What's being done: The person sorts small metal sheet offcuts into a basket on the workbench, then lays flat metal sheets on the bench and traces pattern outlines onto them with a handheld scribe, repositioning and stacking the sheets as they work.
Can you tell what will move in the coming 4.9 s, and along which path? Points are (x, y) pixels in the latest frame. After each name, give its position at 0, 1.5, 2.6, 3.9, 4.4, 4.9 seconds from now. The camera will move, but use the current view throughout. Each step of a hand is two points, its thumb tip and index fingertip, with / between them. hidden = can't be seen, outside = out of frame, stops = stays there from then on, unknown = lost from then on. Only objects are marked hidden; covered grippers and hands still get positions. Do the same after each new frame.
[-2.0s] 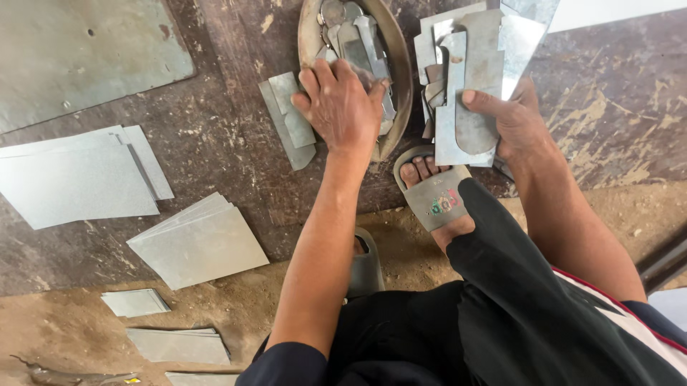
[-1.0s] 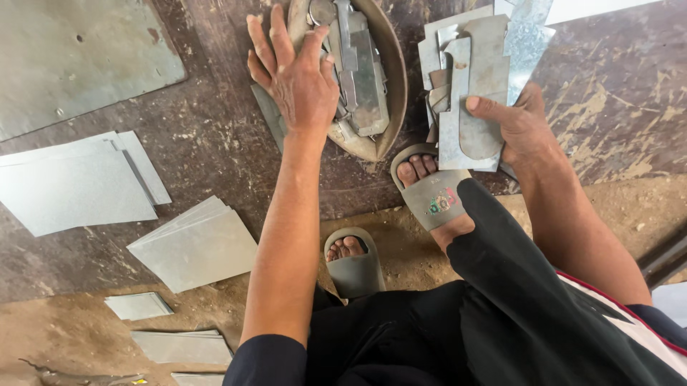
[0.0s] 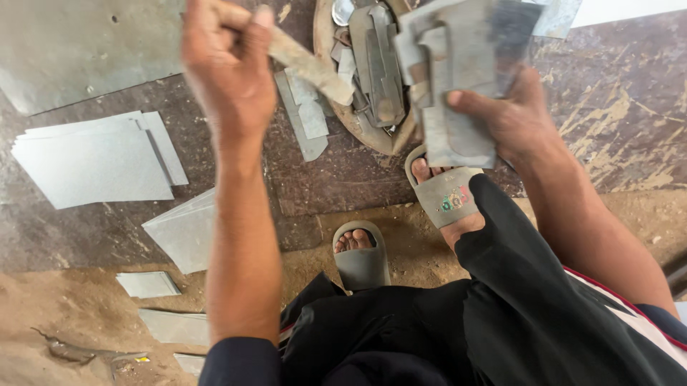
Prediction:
oval metal basket: (367, 70) (367, 70) (367, 70) (242, 211) (296, 352) outside
bundle of metal offcuts: (456, 77) (367, 97) (367, 97) (201, 291) outside hidden
narrow rusty metal strip: (288, 50) (427, 103) (331, 148) hidden hidden hidden
left hand: (262, 2)/(250, 15) (343, 76)/(335, 60) (256, 132)/(243, 116) (208, 316)/(189, 300) outside outside
right hand: (451, 99)/(454, 78) (412, 128)/(405, 130) (321, 187)/(312, 171) (470, 219)/(458, 205) (438, 281)/(433, 260) (482, 365)/(470, 333)

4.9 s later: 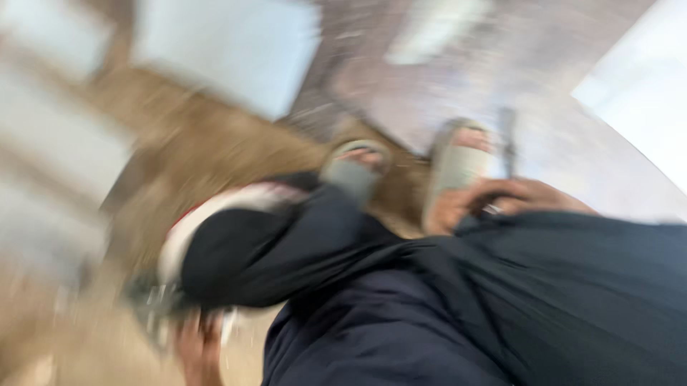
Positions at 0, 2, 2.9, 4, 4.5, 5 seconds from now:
narrow rusty metal strip: hidden (401, 3) hidden hidden outside (373, 7)
small pile of metal pattern pieces: (435, 27) (435, 27) (435, 27) outside outside outside
stack of tapered metal sheets: hidden (606, 66) (619, 6) (570, 22) (552, 28) (545, 35)
left hand: (193, 301)/(190, 298) (206, 77)/(169, 48) (589, 19)/outside outside outside outside
right hand: (493, 206)/(469, 203) (553, 106)/(594, 92) (583, 76)/(580, 77) (562, 83)/(561, 90) (547, 77)/(545, 83) (541, 84)/(540, 90)

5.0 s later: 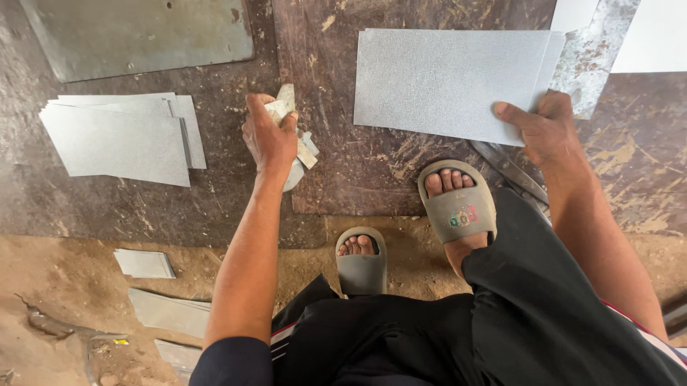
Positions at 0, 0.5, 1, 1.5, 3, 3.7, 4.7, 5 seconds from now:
narrow rusty metal strip: (304, 152) (247, 208) (264, 207) stops
small pile of metal pattern pieces: (292, 131) (240, 193) (257, 204) stops
stack of tapered metal sheets: (455, 84) (462, 80) (387, 72) (395, 80) stops
single tapered metal sheet: hidden hidden hidden hidden hidden hidden (420, 73) (436, 107)
notched galvanized metal template: (594, 56) (594, 56) (594, 56) (594, 56) (594, 56) (594, 56) (595, 75) (613, 93)
black tin snips: (510, 172) (510, 172) (510, 172) (522, 185) (632, 229) outside outside outside
dark metal scribe: hidden hidden hidden hidden outside hidden (616, 102) (641, 128)
left hand: (293, 115)/(268, 101) (250, 177)/(235, 161) (250, 189)/(224, 162) (280, 185)/(260, 156) unknown
right hand: (495, 107)/(504, 102) (517, 94)/(533, 87) (431, 77)/(442, 66) (533, 227)/(566, 210) outside (672, 233)/outside (592, 121)/(624, 110) (613, 116)/(613, 128)

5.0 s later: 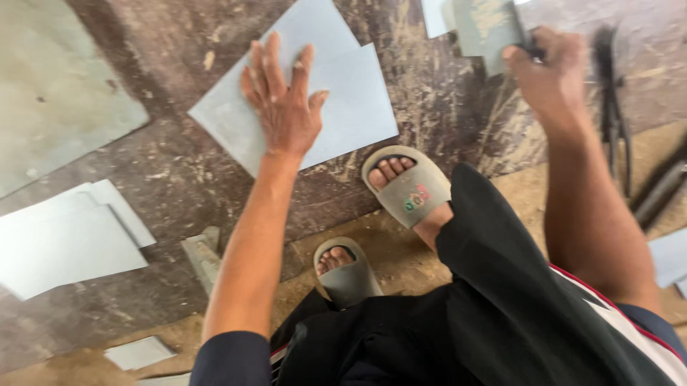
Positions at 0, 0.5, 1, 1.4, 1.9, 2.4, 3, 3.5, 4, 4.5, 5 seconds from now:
stack of tapered metal sheets: (274, 91) (263, 106) stops
notched galvanized metal template: (488, 30) (375, 102) (355, 94) (360, 93) (368, 73) (375, 78) stops
dark metal scribe: (534, 51) (429, 63) (475, 88) (483, 84) hidden hidden (486, 130) (437, 130) (428, 135) (445, 106) (452, 91)
left hand: (326, 88)/(305, 49) (357, 109)/(355, 100) (360, 119)/(321, 56) (365, 128)/(344, 56) (375, 106)/(343, 37) (370, 107)/(351, 43) (370, 106)/(348, 40) (371, 106)/(353, 42) (376, 108)/(354, 46) (375, 103)/(365, 42) (375, 108)/(374, 55)
right hand: (504, 49)/(510, 61) (432, 68)/(436, 60) (453, 105)/(464, 110) (469, 95)/(472, 98) unknown

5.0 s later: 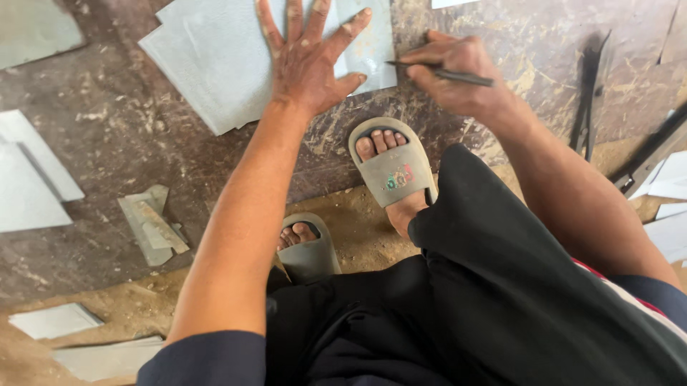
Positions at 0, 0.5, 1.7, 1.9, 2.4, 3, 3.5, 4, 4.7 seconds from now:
single tapered metal sheet: (295, 54) (295, 54) (295, 54) (295, 54) (295, 54) (295, 54) (295, 54) (295, 54) (300, 39)
dark metal scribe: (442, 73) (441, 60) (412, 62) (411, 60) (502, 72) (426, 14) (416, 30) (445, 18) (392, 62)
left hand: (358, 77)/(366, 16) (357, 77)/(360, 7) (362, 93)/(360, 22) (363, 93)/(359, 22) (360, 89)/(355, 22) (363, 89)/(372, 22) (364, 91)/(373, 24) (364, 89)/(372, 19) (329, 80)/(312, 7)
right hand: (413, 67)/(409, 59) (423, 54)/(423, 55) (397, 77)/(417, 76) (398, 78)/(418, 77) (450, 47)/(445, 80) outside (402, 2)/(392, 4) (426, 2)/(416, 10) (379, 79)/(407, 74)

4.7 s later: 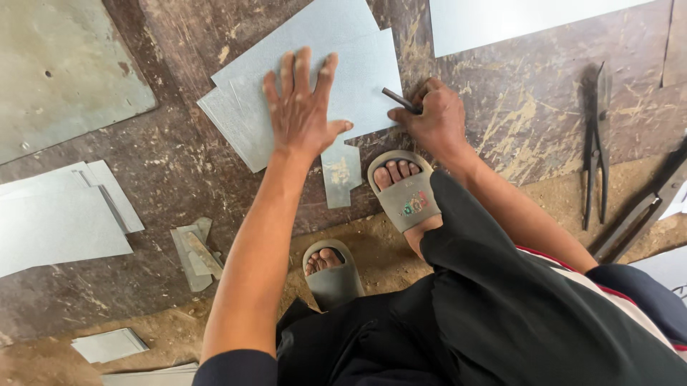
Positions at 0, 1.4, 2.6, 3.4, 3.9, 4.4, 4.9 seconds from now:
single tapered metal sheet: (322, 91) (309, 89) (309, 121) stops
notched galvanized metal template: (340, 172) (348, 166) (373, 94) stops
dark metal scribe: (403, 102) (376, 63) (430, 93) (479, 109) (449, 147) (438, 142) (445, 132)
left hand: (348, 121)/(331, 64) (339, 167)/(327, 138) (387, 135)/(361, 83) (387, 135)/(362, 85) (387, 134)/(368, 85) (385, 133)/(372, 88) (387, 130)/(374, 81)
right hand: (392, 117)/(418, 111) (366, 102)/(389, 86) (408, 121)/(425, 116) (442, 105)/(453, 126) (441, 133)/(427, 122) (423, 128)/(413, 124) (424, 119)/(414, 114)

